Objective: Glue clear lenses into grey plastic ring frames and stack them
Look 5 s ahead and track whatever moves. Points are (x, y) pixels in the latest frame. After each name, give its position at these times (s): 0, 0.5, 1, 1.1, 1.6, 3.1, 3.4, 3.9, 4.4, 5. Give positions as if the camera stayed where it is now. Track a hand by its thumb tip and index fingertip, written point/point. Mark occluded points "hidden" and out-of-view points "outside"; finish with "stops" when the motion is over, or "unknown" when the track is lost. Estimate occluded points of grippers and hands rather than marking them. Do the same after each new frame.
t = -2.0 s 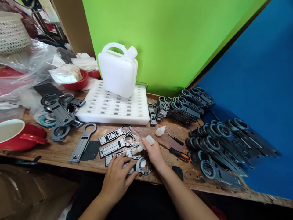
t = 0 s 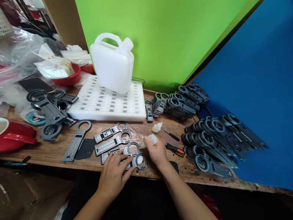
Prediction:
small white glue bottle: (150, 141) (152, 138) (136, 129) (134, 130) (130, 129) (142, 129) (145, 127) (135, 122) (129, 122) (128, 120)
left hand: (131, 166)/(132, 158) (129, 162)/(130, 152) (116, 143)/(116, 137) (116, 143)/(116, 137) (116, 143)/(116, 137) (116, 143)/(116, 137) (116, 142)/(115, 135) (114, 132)/(113, 126) stops
right hand: (145, 137)/(149, 146) (155, 130)/(152, 138) (133, 125)/(134, 131) (130, 127)/(133, 132) (125, 127)/(128, 133) (136, 127)/(139, 134) (142, 123)/(143, 129) (133, 117)/(133, 123) (125, 119)/(127, 125) (123, 117)/(125, 124)

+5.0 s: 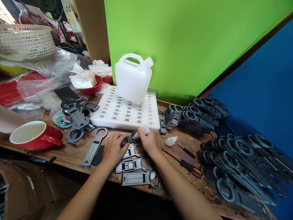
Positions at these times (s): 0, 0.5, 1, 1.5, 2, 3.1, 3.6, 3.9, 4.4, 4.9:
small white glue bottle: (143, 131) (145, 129) (149, 128) (153, 132) (156, 134) (191, 138) (186, 135) stops
left hand: (128, 143)/(128, 136) (128, 143)/(128, 136) (128, 143)/(129, 136) (128, 143)/(128, 136) (128, 142)/(128, 135) (124, 140)/(123, 135) (124, 139)/(122, 134) (122, 139)/(123, 134) (124, 140)/(125, 135) (129, 143)/(130, 138)
right hand: (139, 128)/(140, 134) (142, 125)/(142, 131) (147, 124)/(146, 129) (150, 128)/(150, 133) (158, 128)/(154, 134) (191, 135)/(192, 135) (192, 136)/(189, 132) (183, 140)/(184, 137) (141, 119)/(138, 120) (142, 133)/(135, 127)

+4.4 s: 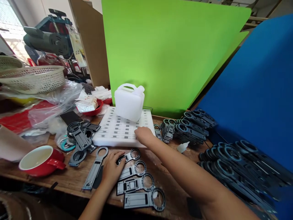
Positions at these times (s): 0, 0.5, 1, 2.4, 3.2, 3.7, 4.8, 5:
thin shiny ring insert: hidden hidden hidden hidden (138, 132) (142, 164) stops
left hand: (124, 158)/(125, 153) (129, 161)/(130, 156) (128, 162)/(129, 161) (124, 167)/(127, 162) (131, 174)/(133, 170) (131, 170)/(133, 165) (131, 170)/(138, 169) (133, 169)/(138, 166)
right hand: (139, 136)/(136, 137) (141, 149)/(134, 145) (138, 150)/(134, 150) (137, 135)/(138, 137) (143, 132)/(140, 131) (146, 159)/(142, 157) (151, 171)/(145, 167) (153, 173)/(149, 171)

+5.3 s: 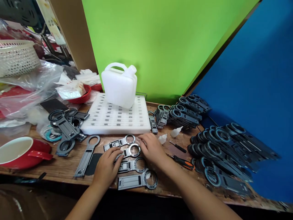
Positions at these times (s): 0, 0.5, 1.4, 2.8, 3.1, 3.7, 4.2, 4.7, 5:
thin shiny ring insert: hidden hidden (135, 155) (139, 164) stops
thin shiny ring insert: hidden hidden hidden hidden hidden hidden (136, 130) (150, 177) (150, 178)
left hand: (122, 155)/(123, 151) (118, 158)/(120, 154) (127, 159)/(130, 160) (133, 170)/(142, 164) (135, 166)/(142, 163) (131, 168)/(142, 160) (137, 182)/(140, 179) (141, 183)/(141, 183) (140, 184)/(146, 181)
right hand: (140, 140)/(137, 138) (129, 117)/(130, 118) (140, 153)/(137, 151) (149, 170)/(142, 166) (148, 160)/(143, 160) (127, 117)/(129, 114) (139, 127)/(135, 125) (153, 172)/(149, 174) (153, 171)/(150, 174)

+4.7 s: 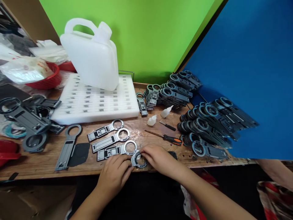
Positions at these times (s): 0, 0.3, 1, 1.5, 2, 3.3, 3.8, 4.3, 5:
long grey ring frame: (130, 161) (131, 162) (126, 164) (126, 166) (125, 159) (137, 143) (161, 151) (223, 174) (220, 154)
long grey ring frame: (110, 141) (110, 141) (110, 141) (110, 141) (110, 141) (133, 145) (152, 146) (214, 171) (215, 154)
grey frame with bluish ring: (208, 151) (208, 151) (208, 151) (208, 151) (208, 151) (208, 151) (208, 151) (208, 151) (198, 153)
thin shiny ring insert: (123, 134) (123, 134) (123, 134) (123, 134) (123, 134) hidden (152, 133) (199, 160) hidden
thin shiny ring insert: (140, 159) (140, 160) (139, 160) (140, 162) (135, 154) (142, 134) (161, 136) (210, 163) (210, 146)
left hand: (131, 166)/(131, 165) (130, 166)/(136, 163) (146, 179)/(145, 165) (138, 178)/(140, 163) (116, 166)/(122, 152) (127, 151)/(131, 135) unknown
right hand: (142, 154)/(139, 156) (142, 152)/(140, 156) (147, 168)/(142, 160) (151, 165)/(144, 161) (150, 139)/(147, 136) (133, 154)/(129, 141) (154, 158)/(151, 144) (215, 184)/(206, 163) (218, 165)/(212, 151)

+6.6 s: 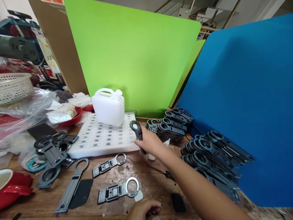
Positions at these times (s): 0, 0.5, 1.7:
grey ring frame with cutouts: (118, 191) (118, 191) (116, 155)
grey ring frame with cutouts: (109, 165) (109, 165) (118, 151)
grey frame with bluish ring: (139, 134) (131, 124) (132, 125)
thin shiny ring insert: (120, 159) (120, 159) (124, 145)
thin shiny ring insert: (132, 187) (132, 187) (121, 146)
left hand: outside/(162, 207) outside/(159, 212) (117, 159)/(115, 147)
right hand: (137, 142)/(140, 130) (126, 125)/(134, 115) (145, 185)/(141, 177)

